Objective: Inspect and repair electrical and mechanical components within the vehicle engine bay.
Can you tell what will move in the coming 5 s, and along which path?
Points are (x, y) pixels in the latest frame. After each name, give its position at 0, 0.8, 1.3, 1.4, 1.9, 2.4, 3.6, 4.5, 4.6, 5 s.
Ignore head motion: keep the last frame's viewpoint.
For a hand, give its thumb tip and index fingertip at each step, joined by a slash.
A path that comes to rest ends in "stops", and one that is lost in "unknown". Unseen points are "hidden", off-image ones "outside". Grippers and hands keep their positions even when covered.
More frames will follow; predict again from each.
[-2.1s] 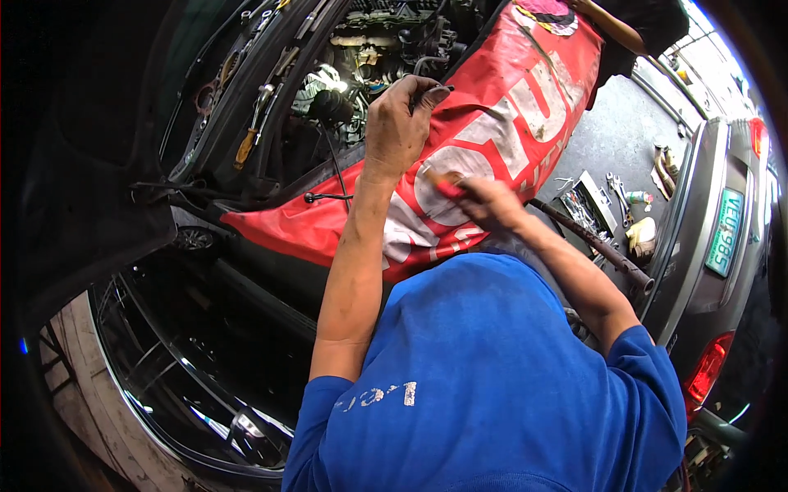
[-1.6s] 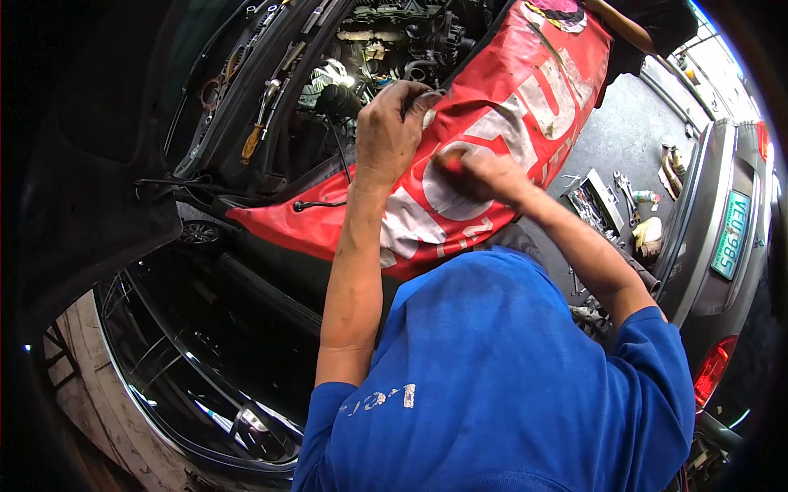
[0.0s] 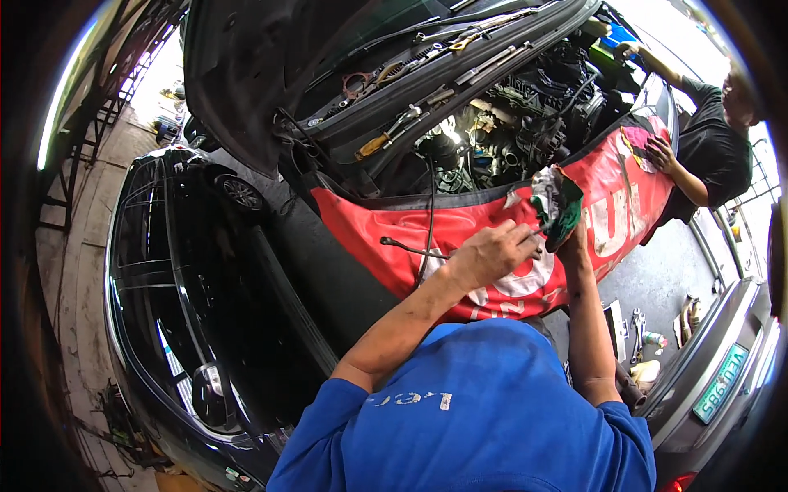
multicolored crumpled rag: (558, 207) (477, 231) (479, 231) (497, 223) (553, 221) (572, 230) stops
thin bent metal pipe with banjo ends: (502, 246) (592, 269) (581, 278) (569, 260) (514, 226) (495, 239) (523, 258) stops
left hand: (525, 253)/(533, 241) (587, 295)/(599, 283) (574, 299)/(587, 288) (568, 286)/(579, 276) (533, 242)/(537, 230) (512, 252)/(509, 238) (505, 229)/(503, 209) (508, 235)/(512, 217) stops
right hand: (545, 216)/(550, 200) (448, 234)/(442, 231) (452, 233)/(445, 222) (480, 213)/(474, 208) (542, 242)/(563, 208) (530, 221)/(513, 222) (551, 212)/(533, 208) (530, 229)/(517, 221) stops

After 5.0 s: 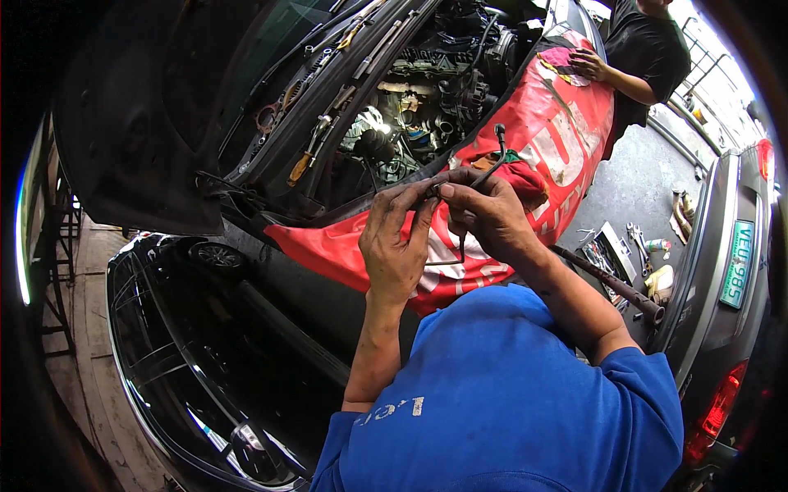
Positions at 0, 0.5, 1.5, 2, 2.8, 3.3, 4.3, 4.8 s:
thin bent metal pipe with banjo ends: (464, 215) (466, 212) (478, 206) (502, 193) (517, 187) (519, 185) (507, 173) (496, 172)
left hand: (431, 201)/(426, 185) (433, 204)/(428, 184) (392, 185)/(382, 174) (263, 135)/(262, 131) (265, 132)/(260, 132) (264, 135)/(262, 136) (316, 72)/(311, 70) (313, 74)/(306, 73)
right hand: (447, 188)/(438, 186) (445, 189)/(438, 185) (474, 169)/(464, 165) (509, 157)/(493, 153) (527, 149)/(515, 146) (530, 148)/(529, 154) (514, 136)/(501, 139) (501, 132)/(489, 135)

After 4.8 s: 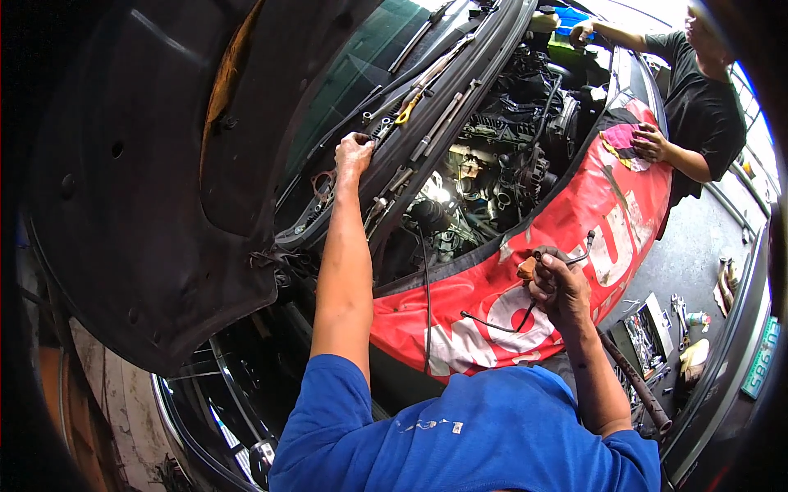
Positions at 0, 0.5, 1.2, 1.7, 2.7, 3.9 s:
thin bent metal pipe with banjo ends: (536, 295) (531, 297) (503, 291) (519, 288) (518, 284) (526, 263)
left hand: (372, 142)/(365, 139) (364, 137)/(354, 134) (495, 252)/(495, 240) (358, 137)/(357, 136) (367, 135)/(367, 132) (500, 308)/(505, 280)
right hand: (548, 255)/(537, 253) (542, 253)/(533, 251) (508, 250)/(502, 250) (528, 244)/(514, 241) (527, 243)/(512, 242) (524, 230)/(507, 232)

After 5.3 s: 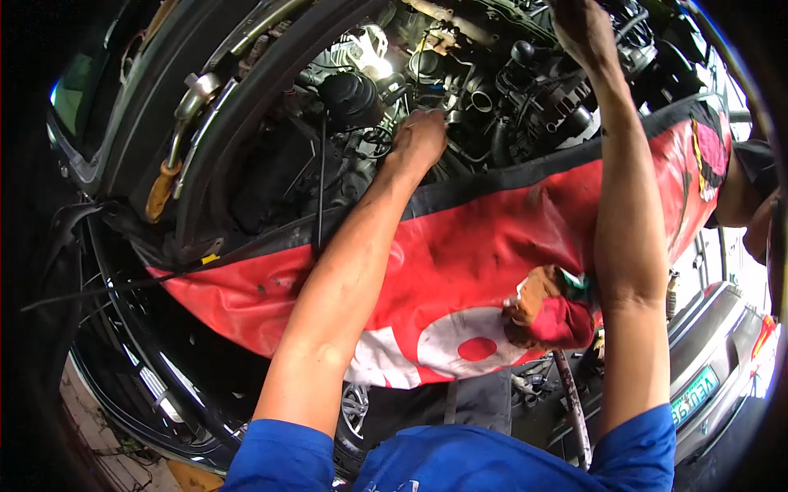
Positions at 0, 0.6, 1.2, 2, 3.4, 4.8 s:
thin bent metal pipe with banjo ends: (557, 15) (565, 4) outside outside outside (554, 3)
left hand: (445, 127)/(435, 127) (462, 108)/(465, 102) (465, 99)/(466, 97) (469, 104)/(467, 98) (492, 65)/(494, 60) (471, 63)/(465, 70)
right hand: outside outside (551, 4)/(561, 4) (554, 8)/(561, 10) (552, 11)/(559, 8) (556, 19)/(563, 20)

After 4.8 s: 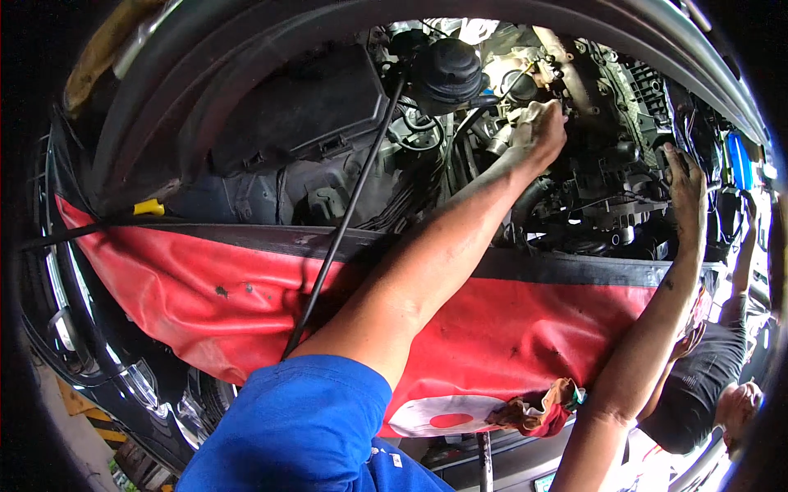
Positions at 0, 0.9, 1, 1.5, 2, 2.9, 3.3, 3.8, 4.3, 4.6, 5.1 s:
thin bent metal pipe with banjo ends: (675, 133) (673, 145) stops
left hand: (565, 119)/(553, 121) (588, 132)/(575, 134) (578, 130)/(575, 136) (579, 125)/(578, 117) (571, 133)/(572, 123) (579, 123)/(565, 121) (580, 128)/(579, 119) (532, 90)/(545, 83) (572, 123)/(574, 98) (547, 143)/(574, 138) (547, 122)/(560, 119)
right hand: (669, 148)/(667, 147) (663, 150)/(661, 160) (662, 151)/(661, 159) (662, 153)/(659, 151) (662, 153)/(658, 153) (661, 152)/(658, 156) (662, 156)/(659, 153) (663, 152)/(659, 154) (661, 151)/(660, 165) (660, 162)/(657, 155) (659, 159)/(658, 153)

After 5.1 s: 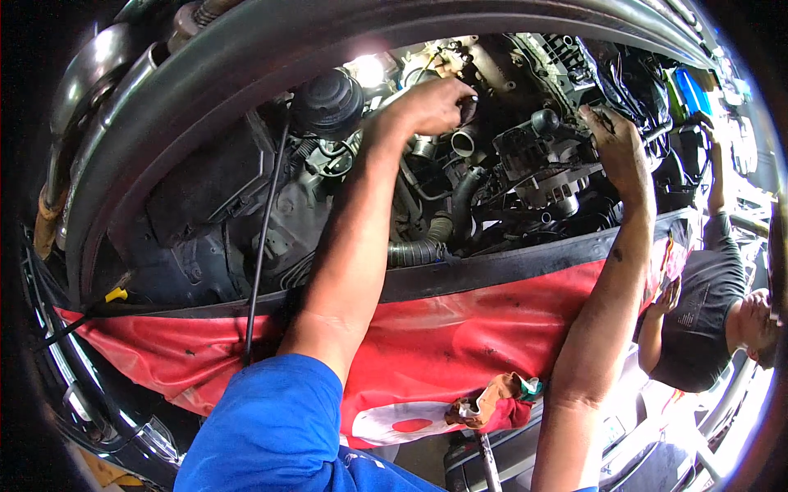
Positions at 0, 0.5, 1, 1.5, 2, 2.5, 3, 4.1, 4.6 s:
thin bent metal pipe with banjo ends: (601, 105) (599, 105) (516, 104) (539, 129) (532, 136) (525, 127) (514, 125) (522, 119) (525, 126)
left hand: (453, 114)/(470, 106) (442, 96)/(458, 98) outside/(503, 8) (496, 55)/(514, 84) (476, 225)/(465, 212) (503, 238)/(494, 231) (500, 217)/(486, 214) (489, 169)/(499, 186) (502, 213)/(507, 194)
right hand: (586, 119)/(585, 112) (593, 121)/(587, 116) (539, 123)/(541, 101) (546, 113)/(538, 109) (536, 100)/(528, 82) (520, 114)/(528, 78) (510, 125)/(525, 92) (513, 113)/(521, 87) (510, 124)/(520, 83)

